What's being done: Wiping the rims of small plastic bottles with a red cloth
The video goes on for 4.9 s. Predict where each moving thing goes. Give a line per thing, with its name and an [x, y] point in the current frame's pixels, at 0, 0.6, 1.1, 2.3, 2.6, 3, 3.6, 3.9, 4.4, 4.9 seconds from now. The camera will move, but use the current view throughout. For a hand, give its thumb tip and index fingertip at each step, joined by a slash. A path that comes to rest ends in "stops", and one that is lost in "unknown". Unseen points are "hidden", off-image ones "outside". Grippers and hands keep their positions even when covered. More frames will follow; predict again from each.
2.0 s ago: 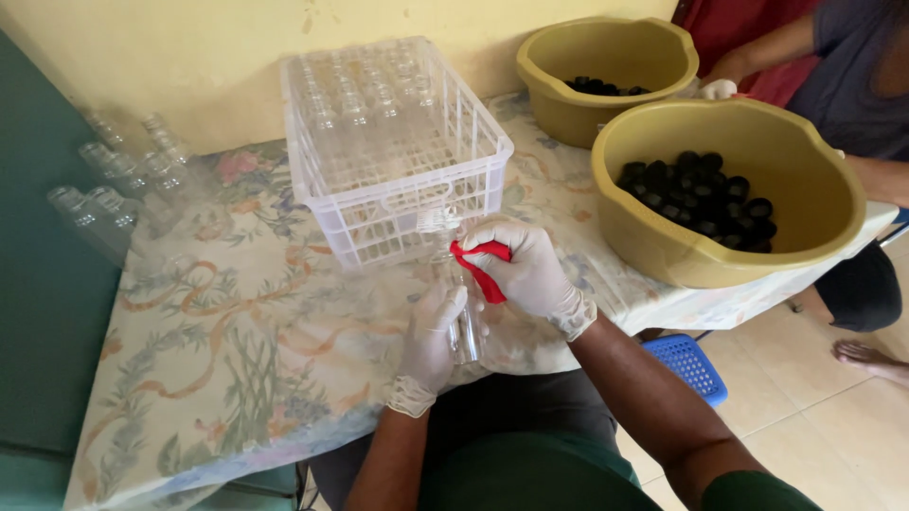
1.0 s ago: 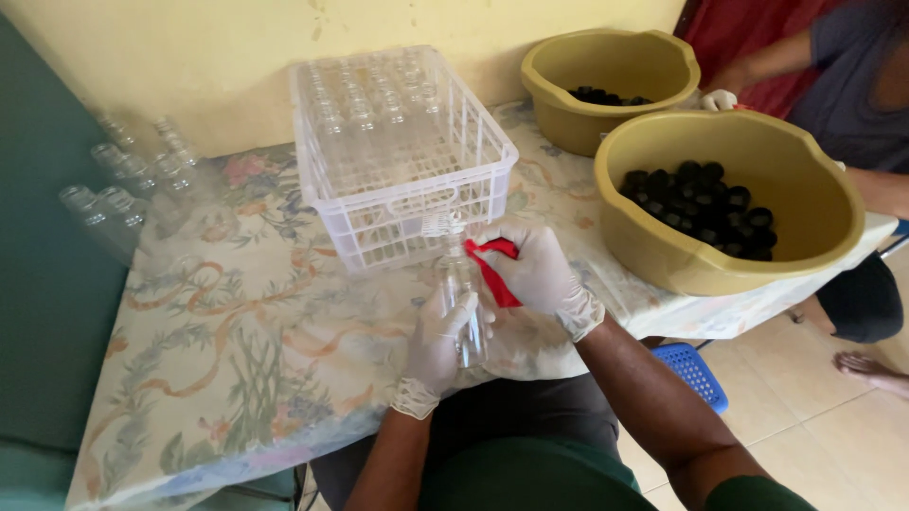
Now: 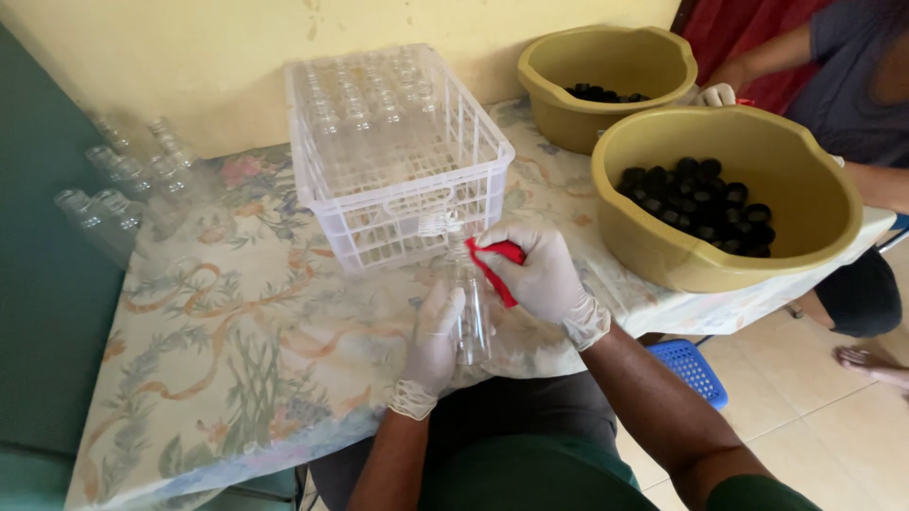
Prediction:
red cloth: [496, 264] [492, 273] [503, 278] [487, 275] [505, 280] [477, 281] [492, 273] [476, 285] [481, 284] [507, 274]
left hand: [471, 294]/[476, 277] [486, 300]/[470, 262] [494, 311]/[475, 268] [501, 308]/[474, 270] [488, 307]/[468, 266] [501, 301]/[469, 265] [502, 301]/[480, 283] [508, 301]/[477, 266] [509, 300]/[477, 264] [499, 305]/[478, 267]
right hand: [478, 265]/[473, 253] [470, 268]/[467, 257] [484, 268]/[479, 256] [461, 283]/[460, 269] [490, 267]/[485, 253] [461, 286]/[455, 272] [472, 278]/[469, 262] [461, 291]/[452, 280] [460, 288]/[455, 275] [491, 266]/[488, 252]

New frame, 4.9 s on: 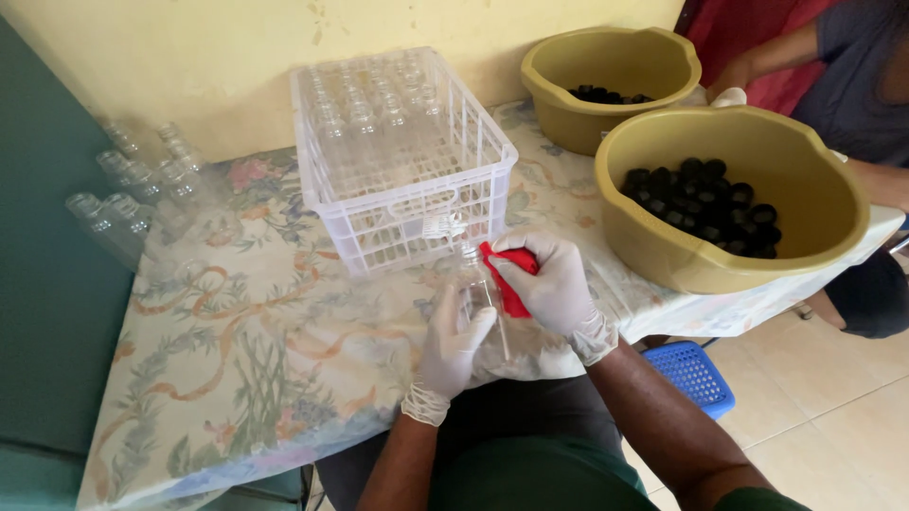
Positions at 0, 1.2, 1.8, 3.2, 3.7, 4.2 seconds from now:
red cloth: [510, 275] [489, 288] [502, 276] [499, 263] [504, 261] [511, 261]
clear plastic bottle: [480, 301] [476, 312] [474, 305] [483, 322] [487, 321] [494, 323]
left hand: [502, 306]/[481, 268] [513, 303]/[479, 276] [504, 307]/[476, 279] [503, 323]/[495, 299] [510, 320]/[501, 301] [515, 321]/[496, 290]
right hand: [493, 267]/[491, 253] [471, 290]/[468, 278] [488, 270]/[483, 255] [478, 261]/[488, 252] [477, 266]/[490, 252] [485, 268]/[498, 251]

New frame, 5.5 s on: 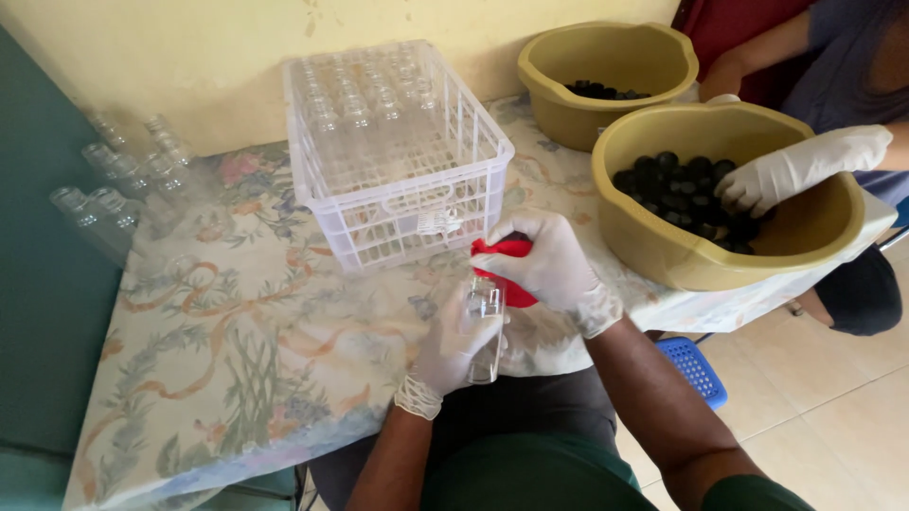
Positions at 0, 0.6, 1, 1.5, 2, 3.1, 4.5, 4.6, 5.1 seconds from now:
red cloth: [501, 263] [502, 264] [498, 256] [496, 256] [493, 258] [506, 270] [508, 287] [505, 289] [512, 270]
clear plastic bottle: [486, 321] [486, 318] [486, 314] [485, 313] [478, 311] [481, 304] [479, 303] [475, 304] [487, 304]
left hand: [505, 316]/[497, 285] [503, 316]/[486, 282] [510, 311]/[487, 276] [515, 320]/[483, 281] [503, 311]/[470, 271] [478, 302]/[480, 265] [504, 305]/[491, 269] [502, 301]/[487, 269] [515, 295]/[477, 262]
right hand: [478, 268]/[486, 248] [475, 268]/[487, 247] [472, 260]/[484, 241] [467, 261]/[484, 238] [492, 268]/[487, 235] [494, 254]/[491, 245] [507, 269]/[497, 261] [503, 278]/[496, 269] [506, 260]/[498, 248]

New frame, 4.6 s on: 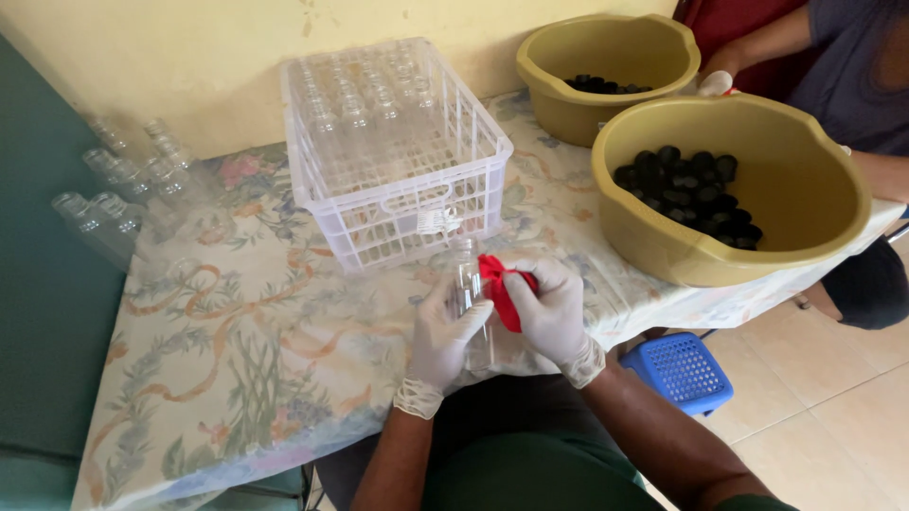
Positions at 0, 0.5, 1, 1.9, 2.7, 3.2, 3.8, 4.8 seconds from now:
red cloth: [503, 288] [509, 269] [504, 270] [510, 276] [503, 280] [507, 286] [531, 298] [526, 308]
clear plastic bottle: [473, 304] [486, 303] [483, 304] [486, 306] [483, 301] [481, 302] [447, 270] [319, 121]
left hand: [500, 300]/[485, 268] [513, 294]/[475, 261] [502, 312]/[487, 281] [508, 318]/[491, 282] [511, 310]/[492, 285] [492, 303]/[490, 263] [465, 287]/[433, 249] [352, 136]/[305, 95]
right hand: [501, 277]/[494, 268] [504, 260]/[496, 247] [499, 262]/[493, 249] [504, 256]/[504, 248] [494, 265]/[497, 259] [497, 269]/[497, 263] [535, 257]/[535, 256] [523, 273]/[521, 271]

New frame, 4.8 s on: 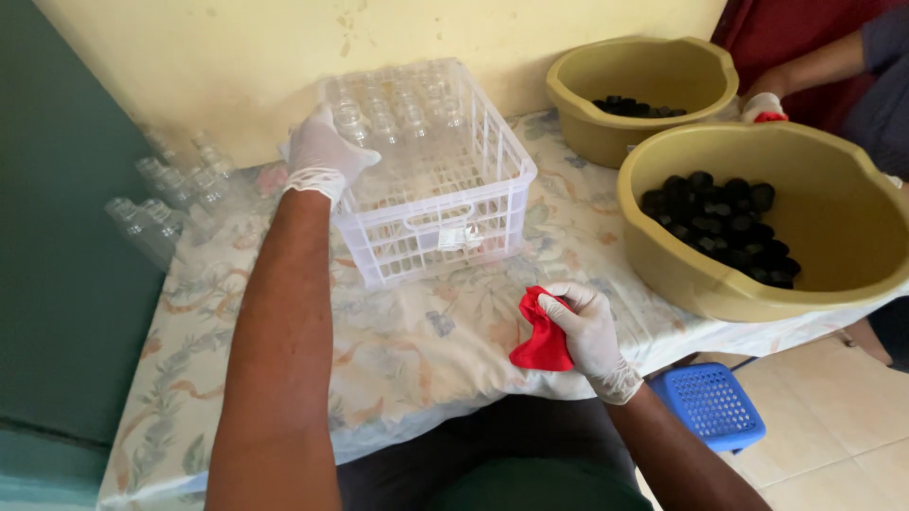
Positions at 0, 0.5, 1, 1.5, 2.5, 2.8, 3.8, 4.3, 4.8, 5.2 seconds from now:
red cloth: [541, 334] [541, 333] [541, 333] [542, 328] [556, 311] [552, 320] [534, 320] [523, 330] stops
clear plastic bottle: [349, 139] [359, 156] [362, 169] stops
clear plastic bottle: [175, 237] [175, 237] [175, 237] [173, 233] [170, 226] [175, 232] [472, 353] [481, 366] stops
left hand: [378, 156]/[337, 116] [360, 162]/[349, 140] [355, 153]/[344, 131] [220, 113]/[237, 119] [193, 227]/[139, 217] [192, 217]/[138, 213] [462, 311]/[498, 328] [495, 342]/[500, 321] [507, 342]/[509, 317] [510, 350]/[509, 320]
right hand: [539, 298]/[538, 296] [537, 298]/[536, 295] [537, 297]/[537, 296] [545, 294]/[538, 288] [555, 287]/[549, 269] [550, 293]/[541, 278] [535, 285]/[535, 274] [506, 308]/[511, 294] [504, 313]/[512, 300] [510, 311]/[518, 300]

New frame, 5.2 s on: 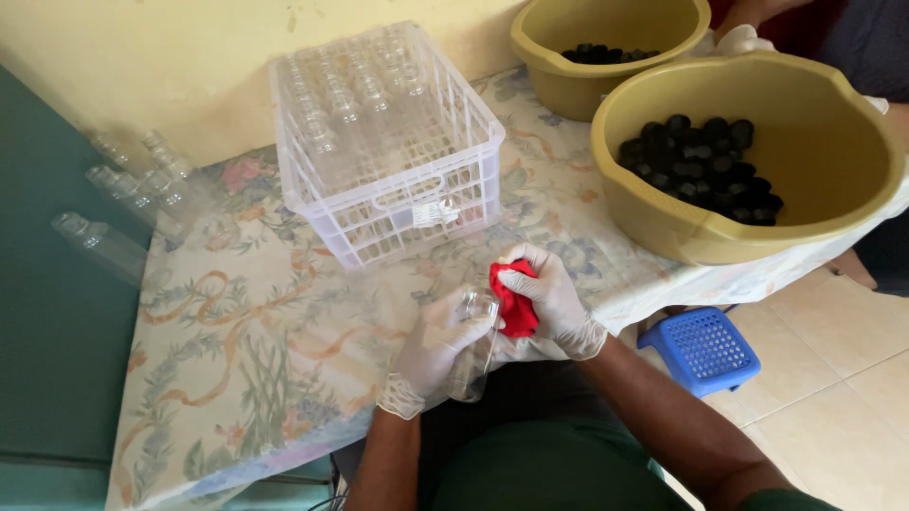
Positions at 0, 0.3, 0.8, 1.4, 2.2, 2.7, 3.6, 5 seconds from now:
left hand: [496, 318]/[493, 288] [497, 320]/[494, 287] [480, 303]/[482, 287] [498, 322]/[487, 281] [510, 323]/[490, 286] [498, 314]/[486, 280] [500, 319]/[485, 274] [506, 314]/[493, 278]

